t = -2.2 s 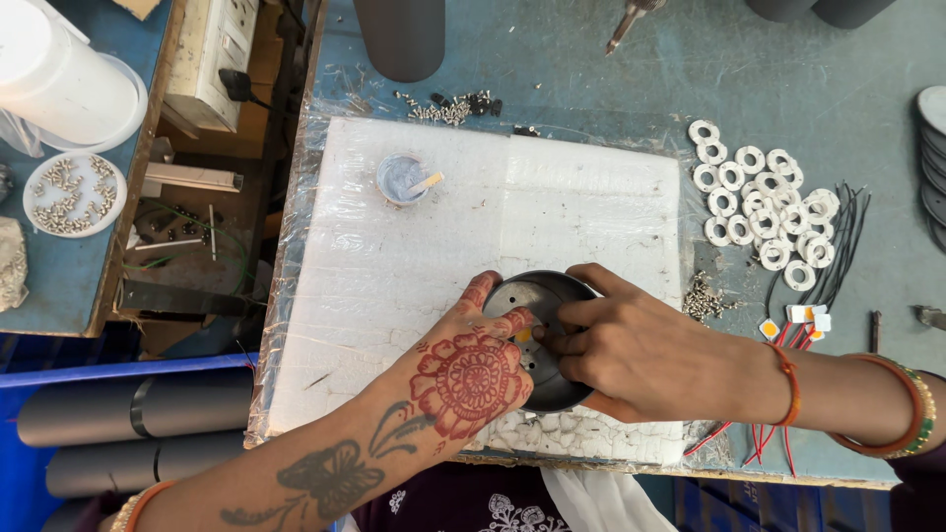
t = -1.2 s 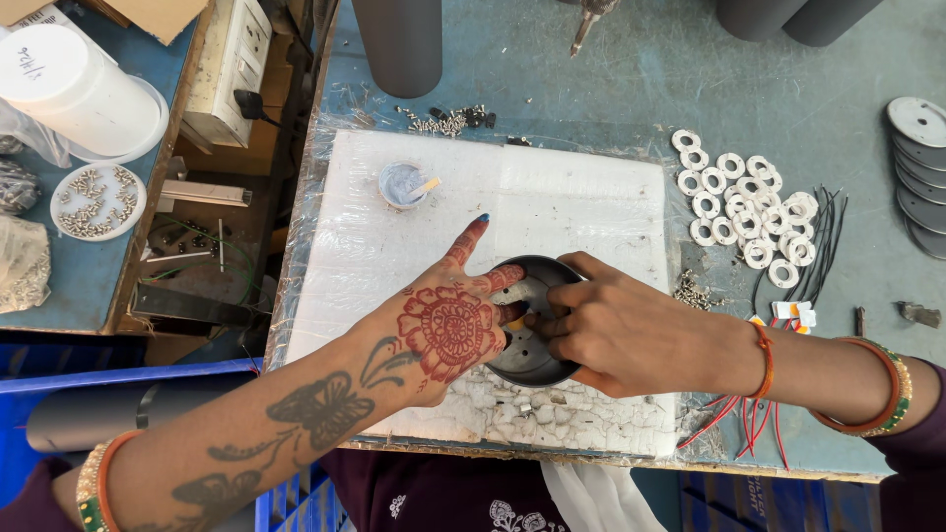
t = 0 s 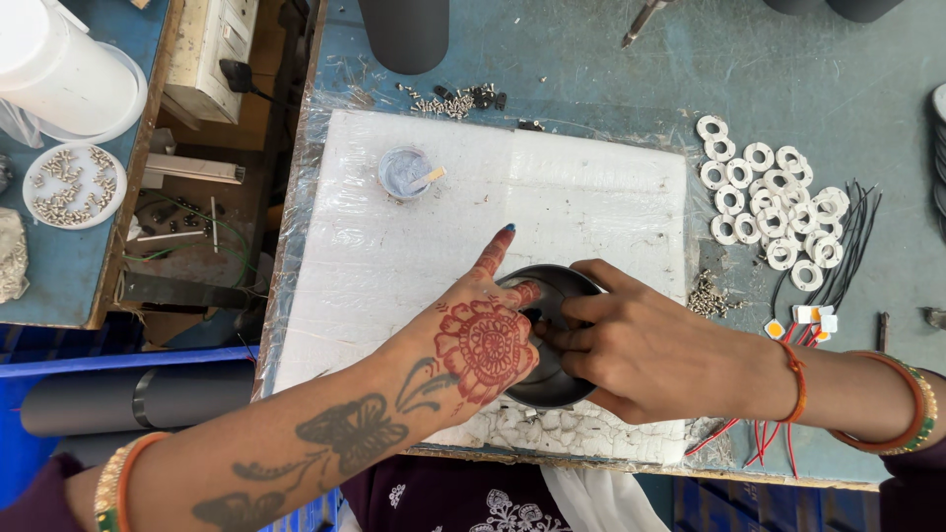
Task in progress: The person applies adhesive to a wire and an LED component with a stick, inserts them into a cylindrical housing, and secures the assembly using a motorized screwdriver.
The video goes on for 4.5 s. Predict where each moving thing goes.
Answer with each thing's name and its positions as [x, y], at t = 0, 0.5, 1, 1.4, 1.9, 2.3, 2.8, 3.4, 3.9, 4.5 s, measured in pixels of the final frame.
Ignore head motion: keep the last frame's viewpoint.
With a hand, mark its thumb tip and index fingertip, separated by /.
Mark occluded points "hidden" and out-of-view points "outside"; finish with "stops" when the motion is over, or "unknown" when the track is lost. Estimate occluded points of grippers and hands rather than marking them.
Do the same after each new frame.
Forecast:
black cylindrical housing: [547, 335] [510, 332] [507, 326] [505, 324] [527, 330] [534, 324] [534, 323] [533, 315] stops
small silver screw: hidden hidden hidden [694, 272] [712, 235] [651, 202] [603, 171] [587, 64] [596, 48] [589, 50]
left hand: [509, 298]/[507, 243] [464, 359]/[475, 355] [475, 358]/[481, 314] [466, 353]/[475, 319] [482, 358]/[496, 336] [517, 349]/[534, 313] [507, 347]/[524, 311] [510, 341]/[528, 305] [510, 348]/[529, 313] [510, 351]/[528, 318]
right hand: [595, 398]/[575, 365] [738, 249]/[739, 230] [724, 257]/[714, 245] [703, 272]/[697, 265] [726, 236]/[718, 226] [668, 211]/[653, 195] [617, 173]/[612, 147] [587, 71]/[594, 39] [586, 61]/[597, 21] [579, 70]/[590, 28]

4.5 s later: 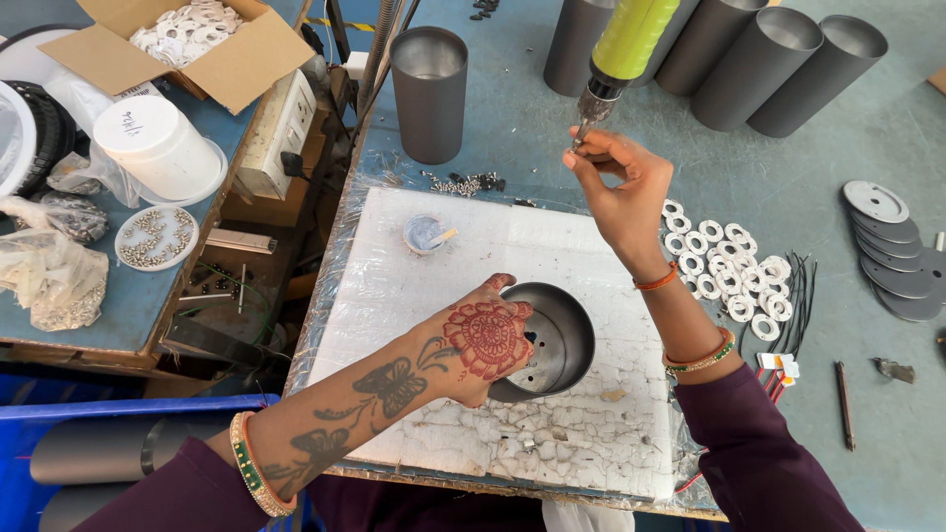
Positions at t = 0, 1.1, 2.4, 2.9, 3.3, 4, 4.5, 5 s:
green motorized screwdriver: [627, 41] [627, 27] [691, 261] [661, 261] [645, 271] [695, 250] [794, 304] [725, 303]
left hand: [522, 372]/[536, 345] [520, 372]/[535, 348] [528, 371]/[540, 353] [531, 374]/[542, 357] [531, 375]/[543, 360] [530, 376]/[543, 363] [396, 317]/[412, 297] [187, 297]/[184, 277]
right hand: [569, 158]/[575, 131] [619, 60]/[613, 23] [843, 286]/[648, 296] [771, 289]/[611, 297] [723, 306]/[581, 307] [837, 273]/[674, 256] [904, 258]/[894, 290] [745, 263]/[754, 277]

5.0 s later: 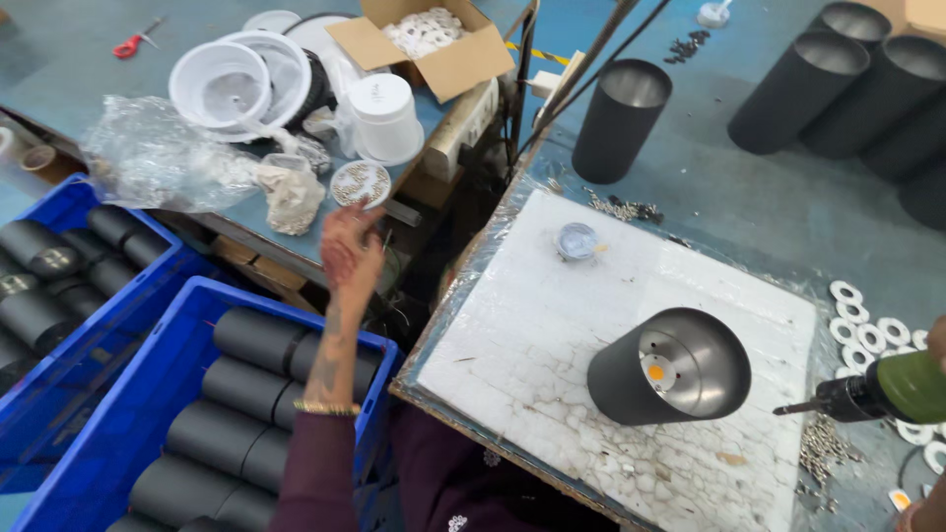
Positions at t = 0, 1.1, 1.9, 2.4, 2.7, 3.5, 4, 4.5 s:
green motorized screwdriver: [899, 387] outside outside outside outside outside [931, 267] [882, 281]
small silver screw: hidden hidden [639, 370] [654, 379] [658, 380] [707, 343] hidden hidden
left hand: [376, 229]/[381, 213] [359, 169]/[361, 169] [624, 367]/[603, 345] [632, 380]/[605, 361] [634, 381]/[607, 364] [692, 418]/[634, 328] [674, 424]/[616, 312] [662, 425]/[623, 319]
right hand: [937, 353]/[945, 373] outside outside outside outside outside outside/[812, 283] outside/[781, 283]

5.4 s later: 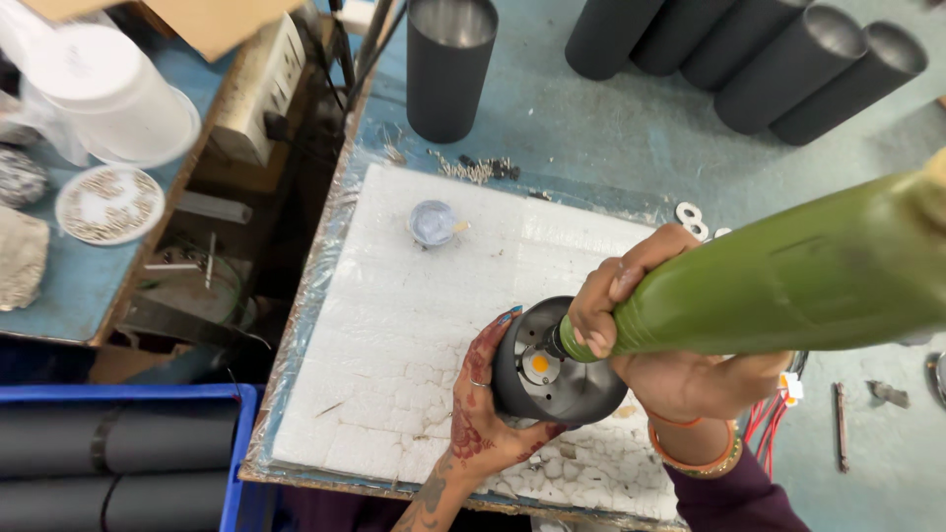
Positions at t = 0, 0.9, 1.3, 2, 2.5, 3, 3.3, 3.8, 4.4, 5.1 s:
black cylindrical housing: [557, 364] [323, 419] outside hidden hidden hidden hidden hidden hidden hidden
black cylindrical housing: [610, 35] [610, 35] [610, 35] [610, 35] [610, 35] [610, 35] [610, 35] [610, 35] outside [648, 391]
green motorized screwdriver: [761, 288] hidden hidden hidden [860, 280] outside outside [852, 92] stops
yellow LED with round white holder: [540, 364] [333, 430] hidden hidden hidden hidden hidden hidden hidden hidden
left hand: [569, 418]/[506, 319] [404, 453]/[277, 410] outside outside [431, 514]/[468, 362] [437, 453]/[416, 467] [520, 410]/[475, 408] [494, 330]/[466, 295] [475, 329]/[470, 320] [593, 440]/[537, 337]

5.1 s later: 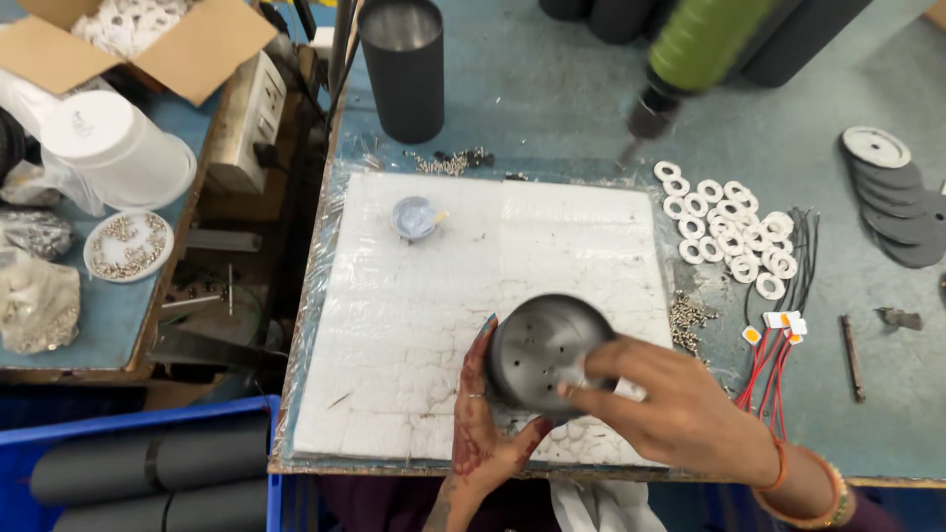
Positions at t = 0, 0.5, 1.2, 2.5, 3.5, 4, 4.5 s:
black cylindrical housing: [551, 358] [520, 364] [503, 354] [539, 334] stops
LED chip with red and black wires: hidden [768, 333] [779, 337] [610, 401] [346, 282] [354, 278] [359, 275]
left hand: [560, 418]/[489, 330] [537, 387]/[468, 327] [523, 370]/[479, 324] [562, 430]/[568, 414] [349, 299]/[350, 290] [354, 297]/[355, 287] [360, 297]/[360, 286]
right hand: [605, 407]/[577, 384] [766, 341]/[765, 320] [779, 344]/[788, 348] [641, 384]/[651, 386] [524, 175]/[524, 168] [427, 206]/[432, 207] [422, 216]/[432, 208]

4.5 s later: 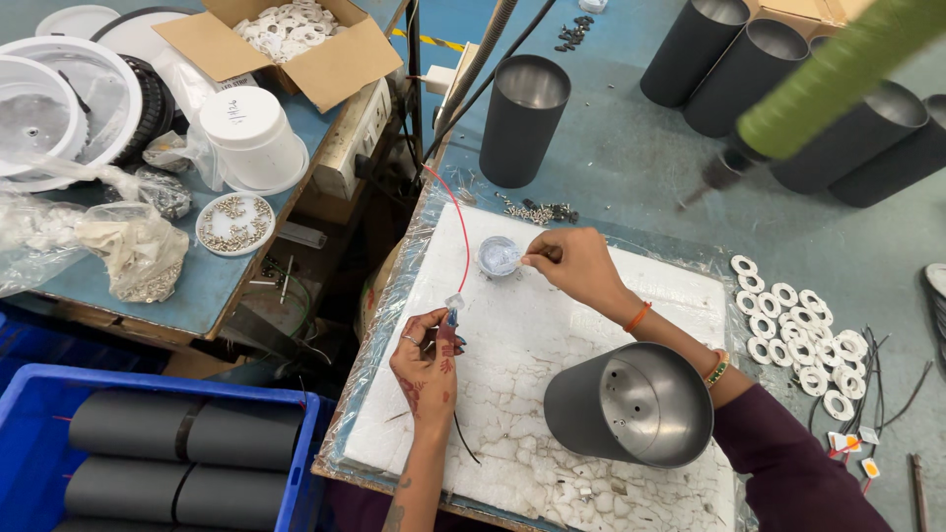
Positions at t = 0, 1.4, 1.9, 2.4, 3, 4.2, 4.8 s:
small wooden stick: [517, 260] [506, 266] [516, 252] [520, 251] [478, 309] [472, 321] [517, 272]
right hand: [523, 259]/[531, 253] [513, 261]/[510, 257] [530, 239]/[526, 239] [538, 239]/[531, 241] [500, 302]/[490, 294] [511, 322]/[505, 317] [545, 273]/[530, 266]

